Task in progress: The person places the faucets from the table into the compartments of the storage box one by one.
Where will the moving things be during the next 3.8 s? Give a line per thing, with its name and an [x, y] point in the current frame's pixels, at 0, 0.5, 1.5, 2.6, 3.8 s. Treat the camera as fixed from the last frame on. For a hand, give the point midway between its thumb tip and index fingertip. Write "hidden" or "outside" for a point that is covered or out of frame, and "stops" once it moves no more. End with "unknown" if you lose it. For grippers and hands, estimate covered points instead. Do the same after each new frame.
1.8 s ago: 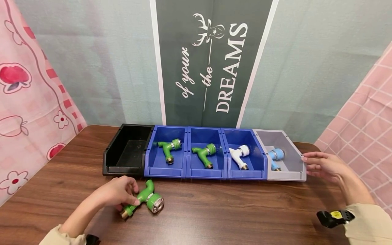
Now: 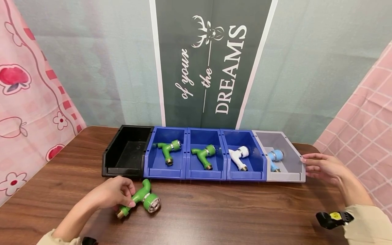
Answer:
green faucet with chrome cap: [141, 197] [136, 194] [127, 171] [127, 155] hidden
left hand: [135, 204] [131, 200] [121, 179] [122, 164] unknown

